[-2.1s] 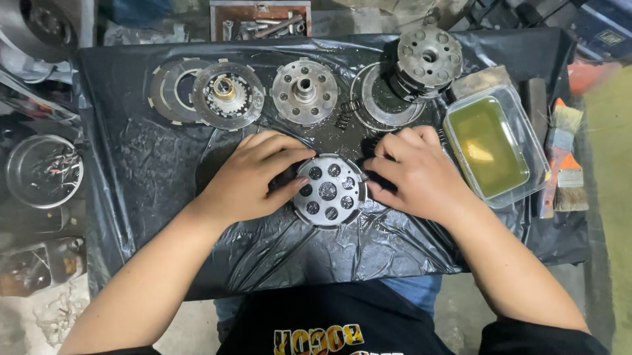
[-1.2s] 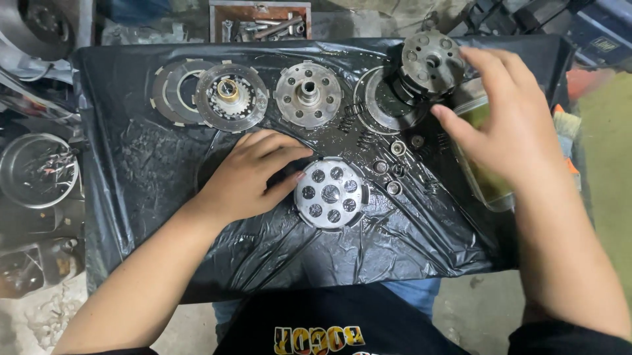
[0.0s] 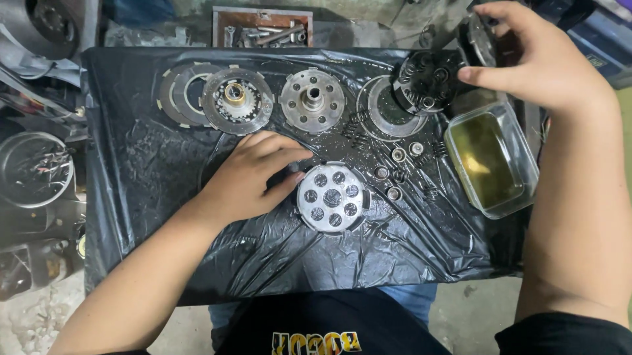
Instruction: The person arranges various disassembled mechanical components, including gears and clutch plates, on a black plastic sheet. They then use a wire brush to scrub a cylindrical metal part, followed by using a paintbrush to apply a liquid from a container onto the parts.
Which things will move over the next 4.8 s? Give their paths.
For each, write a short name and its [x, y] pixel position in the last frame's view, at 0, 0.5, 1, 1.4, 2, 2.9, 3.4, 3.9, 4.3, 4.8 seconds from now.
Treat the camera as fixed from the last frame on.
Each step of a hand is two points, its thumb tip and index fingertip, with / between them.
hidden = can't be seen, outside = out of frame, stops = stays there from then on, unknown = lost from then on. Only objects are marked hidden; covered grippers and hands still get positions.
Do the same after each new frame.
round metal clutch hub with gear: [480, 44] [449, 59] [367, 69] [356, 72] [361, 62] [356, 80] [364, 67] [363, 77] stops
right hand: [467, 77]/[477, 13] [438, 99]/[443, 22] [366, 106]/[353, 36] [356, 109]/[337, 40] [356, 91]/[344, 31] [337, 58]/[344, 80] [364, 38]/[364, 37] [370, 52]/[366, 38] [404, 145]/[400, 101] [416, 154]/[423, 130]

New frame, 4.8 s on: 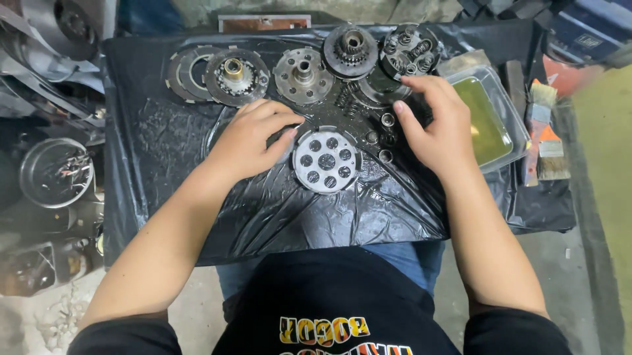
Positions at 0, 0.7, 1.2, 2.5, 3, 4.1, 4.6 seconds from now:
left hand: [293, 132]/[300, 123] [293, 128]/[301, 119] [293, 126]/[302, 120] [304, 126]/[312, 112] [306, 128]/[312, 123] [300, 149]/[309, 144] [299, 111]/[308, 111]
right hand: [399, 104]/[403, 79] [394, 108]/[394, 97] [402, 99]/[403, 81] [393, 92]/[389, 83] [383, 100]/[378, 97] [393, 147]/[386, 141] [377, 105]/[373, 104]

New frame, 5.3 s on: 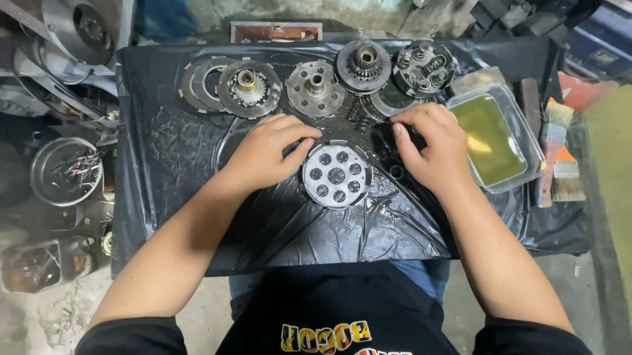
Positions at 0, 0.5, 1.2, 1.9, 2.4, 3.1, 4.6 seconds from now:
small metal spring cup: hidden hidden hidden hidden [412, 73] [420, 71] [388, 112]
right hand: [396, 122]/[392, 122] [397, 125]/[391, 122] [454, 105]/[447, 97] [429, 84]/[408, 70] [420, 85]/[410, 75] [426, 80]/[426, 67] [437, 74]/[432, 61]

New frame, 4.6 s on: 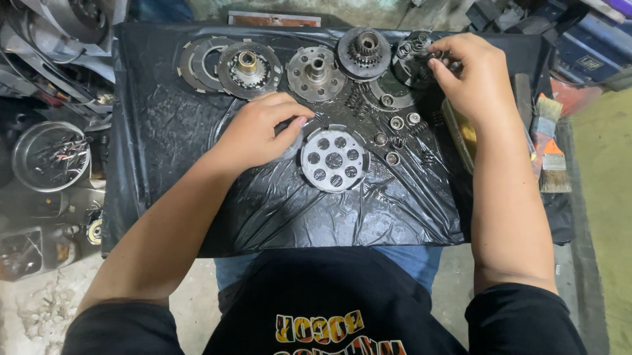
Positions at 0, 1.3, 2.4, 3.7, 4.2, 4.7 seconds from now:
left hand: [302, 119]/[312, 117] [303, 118]/[310, 117] [283, 103]/[308, 88] [291, 105]/[309, 94] [292, 109]/[308, 98] [294, 109]/[308, 99]
right hand: [436, 62]/[431, 49] [397, 144]/[395, 123] [415, 108]/[415, 95] [398, 135]/[402, 106] [395, 113]/[395, 103] [434, 65]/[429, 60]

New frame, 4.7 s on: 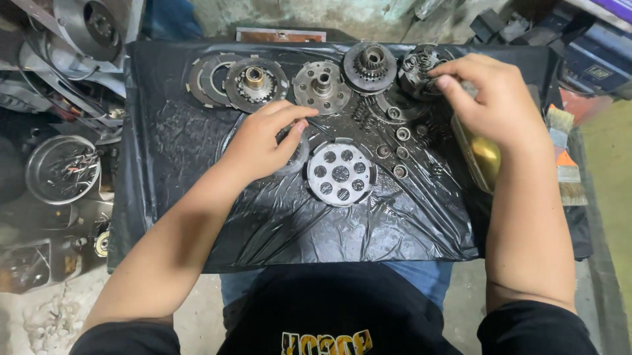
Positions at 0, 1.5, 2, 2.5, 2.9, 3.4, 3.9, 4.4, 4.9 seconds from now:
right hand: [442, 80]/[436, 75] [480, 68]/[470, 59] [451, 63]/[436, 55] [454, 71]/[451, 67] [460, 67]/[458, 60] [450, 71]/[441, 62] [464, 59]/[463, 53] [446, 105]/[442, 101] [410, 144]/[415, 137]

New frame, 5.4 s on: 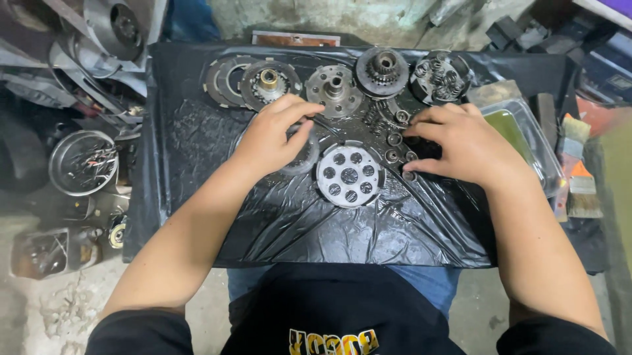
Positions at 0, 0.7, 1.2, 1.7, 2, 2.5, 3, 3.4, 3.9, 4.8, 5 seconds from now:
silver clutch drum with round holes: [350, 176] [350, 176] [350, 176] [349, 176] [347, 174] [355, 160] [361, 132] [351, 119] [333, 72] [318, 75] [321, 76]
left hand: [308, 122]/[322, 109] [305, 176]/[317, 133] [304, 175]/[318, 127] [297, 177]/[305, 135] [287, 178]/[300, 131] [299, 174]/[293, 137] [291, 157]/[278, 143] [285, 145]/[268, 149] [252, 95]/[262, 84] [283, 114]/[295, 88] [289, 118]/[302, 94]
right hand: [407, 172]/[406, 137] [407, 159]/[407, 134] [405, 161]/[404, 135] [381, 194]/[384, 186] [381, 190]/[389, 185] [386, 164]/[381, 152] [400, 124]/[392, 130] [386, 114]/[383, 123] [366, 72]/[371, 83] [345, 78]/[345, 77] [346, 79]/[346, 76]

